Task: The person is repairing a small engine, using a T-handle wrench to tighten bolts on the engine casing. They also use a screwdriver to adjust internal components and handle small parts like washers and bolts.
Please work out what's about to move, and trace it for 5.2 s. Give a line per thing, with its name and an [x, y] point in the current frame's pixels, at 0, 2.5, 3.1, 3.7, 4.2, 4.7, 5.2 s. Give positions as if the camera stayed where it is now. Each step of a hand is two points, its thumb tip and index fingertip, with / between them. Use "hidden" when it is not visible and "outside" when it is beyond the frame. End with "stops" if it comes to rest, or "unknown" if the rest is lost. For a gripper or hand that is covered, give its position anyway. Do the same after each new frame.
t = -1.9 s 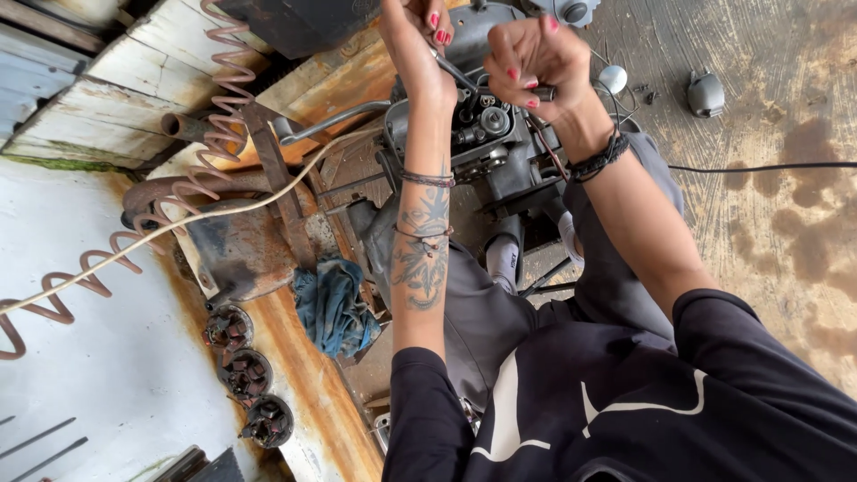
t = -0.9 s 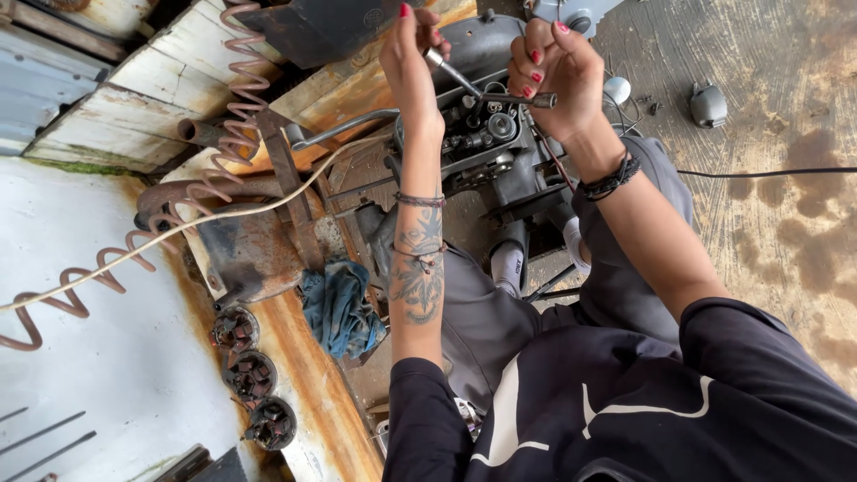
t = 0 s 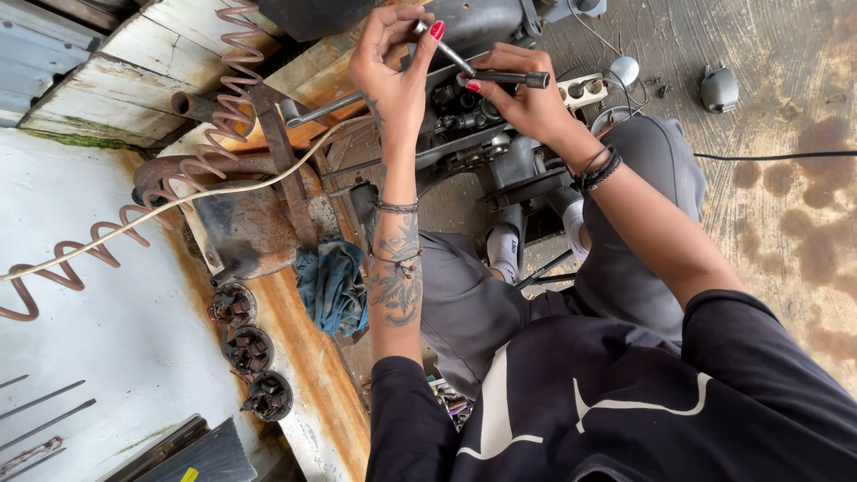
Y-shaped metal socket wrench: [474, 75] [461, 65] [488, 66] [652, 42] [612, 136] [631, 173] [670, 171]
left hand: [435, 25]/[423, 17] [442, 42]/[408, 13] [386, 1]/[390, 17] [495, 80]/[488, 51] [508, 81]/[504, 50] [521, 90]/[517, 49] [516, 93]/[518, 49]
right hand: [466, 82]/[468, 73] [471, 57]/[467, 93] [497, 36]/[490, 95] [624, 44]/[620, 57] [603, 150]/[607, 164] [631, 199]/[630, 199] [644, 181]/[674, 170]

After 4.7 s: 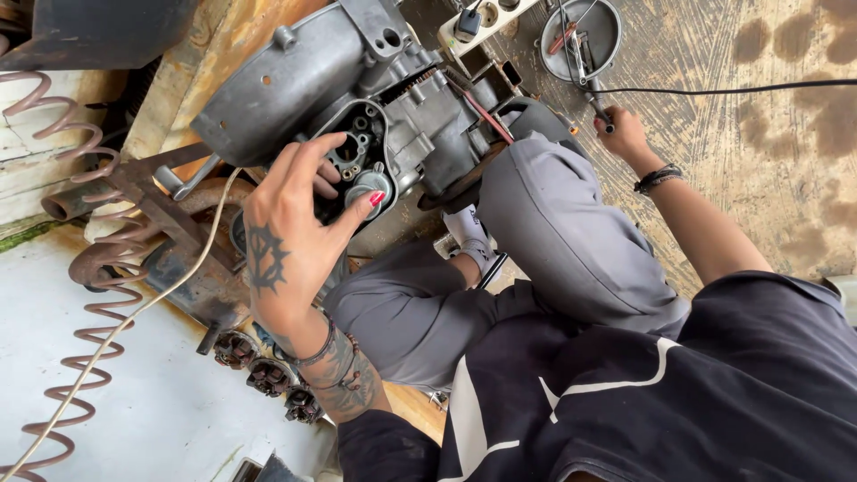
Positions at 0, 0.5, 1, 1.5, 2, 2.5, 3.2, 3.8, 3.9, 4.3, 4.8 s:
Y-shaped metal socket wrench: [592, 96] [642, 78] [634, 67] stops
black power cable: [730, 91] [730, 91] [730, 91] [730, 91] [730, 91] [706, 45] [699, 109] [707, 137] [710, 149] [701, 9] [691, 28]
left hand: [373, 194]/[345, 144] [372, 189]/[349, 136] [378, 195]/[350, 131] [380, 194]/[351, 129] [379, 194]/[352, 127] [375, 199]/[353, 129] [377, 198]/[353, 130] [375, 199]/[347, 132] [374, 201]/[347, 133] [377, 202]/[348, 133] [388, 192]/[354, 124]
right hand: [599, 121]/[599, 118] [614, 86]/[649, 62] [616, 75]/[645, 48] [571, 72]/[578, 52] [575, 73]/[569, 64] [551, 14]/outside [517, 30]/[498, 6] [528, 115]/[525, 90] [530, 119]/[524, 99] [551, 90]/[548, 69] [514, 1]/outside

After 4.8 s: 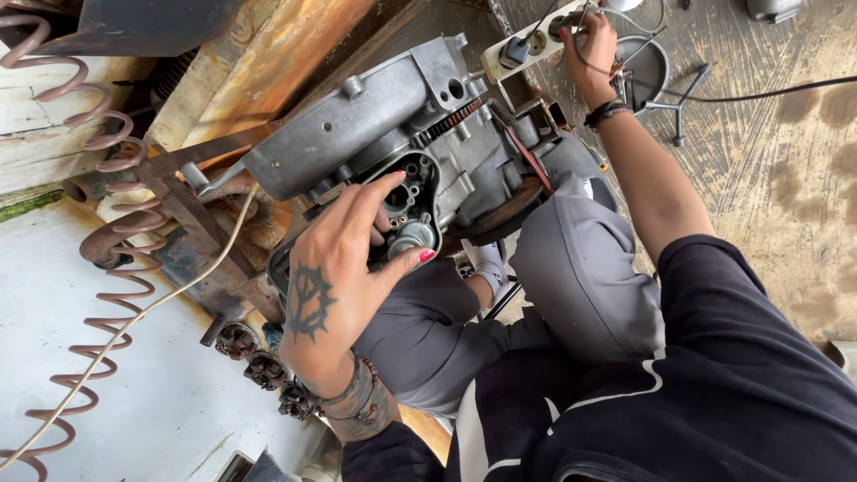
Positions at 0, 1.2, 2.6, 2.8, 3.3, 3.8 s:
black power cable: [753, 96] [746, 90] [798, 140] stops
left hand: [427, 251]/[402, 178] [421, 252]/[393, 179] [407, 278]/[401, 234] [406, 279]/[411, 239] [414, 267]/[417, 217] [412, 270]/[420, 216]
right hand: [564, 28]/[572, 19] [558, 40]/[580, 16] [594, 166]/[587, 146] [601, 146]/[596, 140] [595, 124]/[607, 100] [604, 118]/[606, 110]

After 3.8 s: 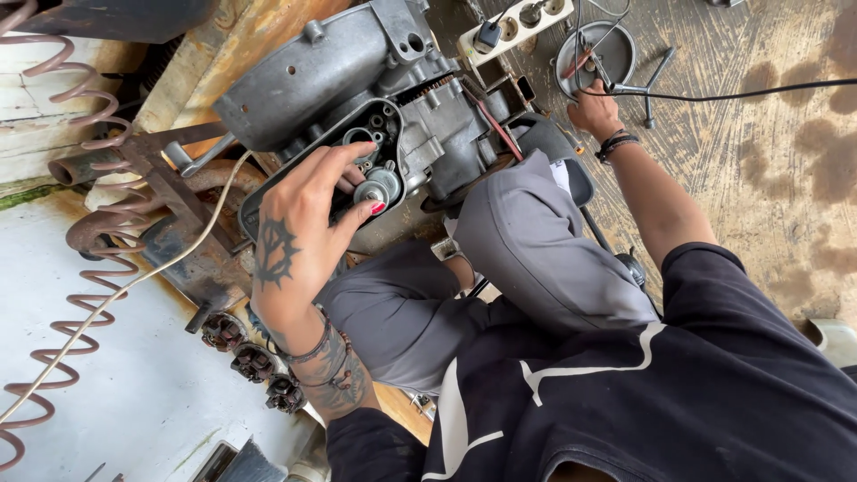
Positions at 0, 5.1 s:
left hand: [371, 205]/[374, 150] [329, 148]/[320, 156]
right hand: [572, 104]/[575, 97] [581, 95]/[608, 88]

